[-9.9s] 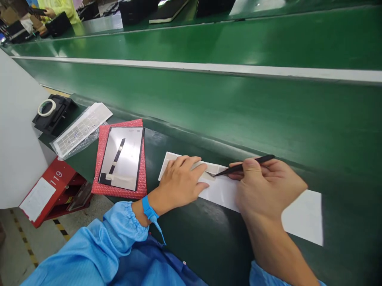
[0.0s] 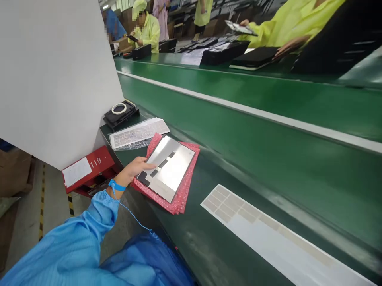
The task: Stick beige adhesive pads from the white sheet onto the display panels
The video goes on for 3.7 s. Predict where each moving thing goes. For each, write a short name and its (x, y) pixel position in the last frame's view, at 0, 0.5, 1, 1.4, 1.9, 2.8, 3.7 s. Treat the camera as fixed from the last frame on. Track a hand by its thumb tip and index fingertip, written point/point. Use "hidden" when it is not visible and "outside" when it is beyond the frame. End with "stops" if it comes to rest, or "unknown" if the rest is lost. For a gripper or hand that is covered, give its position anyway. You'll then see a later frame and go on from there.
display panel on red bubble wrap: (168, 168) (180, 157) stops
beige adhesive pad: (323, 257) (323, 257) (323, 257) (323, 257) (337, 266) (337, 265) outside
left hand: (162, 167)/(158, 167) (196, 183)/(194, 170) (323, 270)/(318, 248) (327, 270)/(321, 249) (327, 270)/(322, 249) (328, 271)/(323, 248) (325, 251)/(336, 239)

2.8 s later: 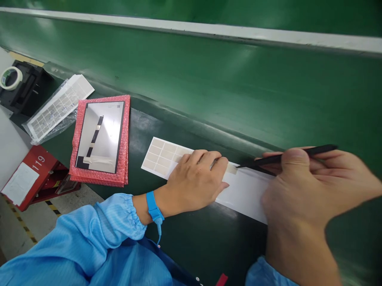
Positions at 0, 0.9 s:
black tweezers: (286, 156) outside
beige adhesive pad: (232, 168) (348, 219)
left hand: (225, 183)/(222, 166) (222, 172)/(227, 157)
right hand: (286, 155)/(294, 161) outside

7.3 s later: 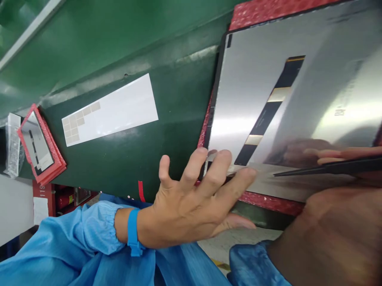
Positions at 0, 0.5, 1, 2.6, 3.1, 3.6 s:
black tweezers: hidden (368, 171) hidden (127, 197) (122, 193) hidden
display panel on red bubble wrap: (298, 107) (260, 132) (371, 130) (74, 201) (53, 201) (39, 181)
left hand: (248, 224)/(241, 172) (234, 173)/(195, 130) (365, 112)/(295, 134) unknown

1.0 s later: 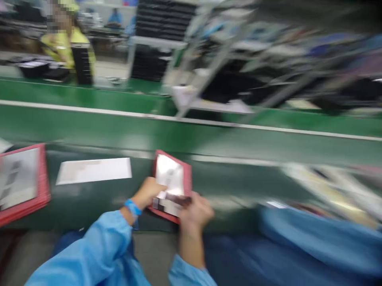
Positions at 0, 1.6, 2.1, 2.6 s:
black tweezers: hidden (119, 203) (123, 194) hidden
display panel on red bubble wrap: (169, 185) (82, 209) (79, 201) (65, 191)

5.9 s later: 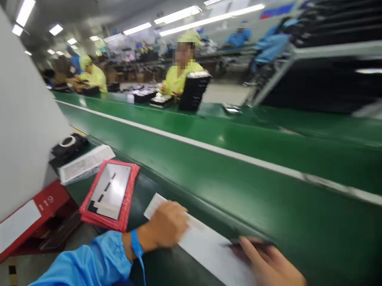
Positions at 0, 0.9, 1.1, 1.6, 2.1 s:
black tweezers: (251, 245) (244, 233) stops
left hand: (191, 229)/(187, 225) (206, 250)/(203, 230) stops
right hand: (237, 236)/(243, 239) (230, 225)/(242, 232) (233, 227)/(242, 234) (233, 227)/(243, 234) (230, 225)/(242, 233)

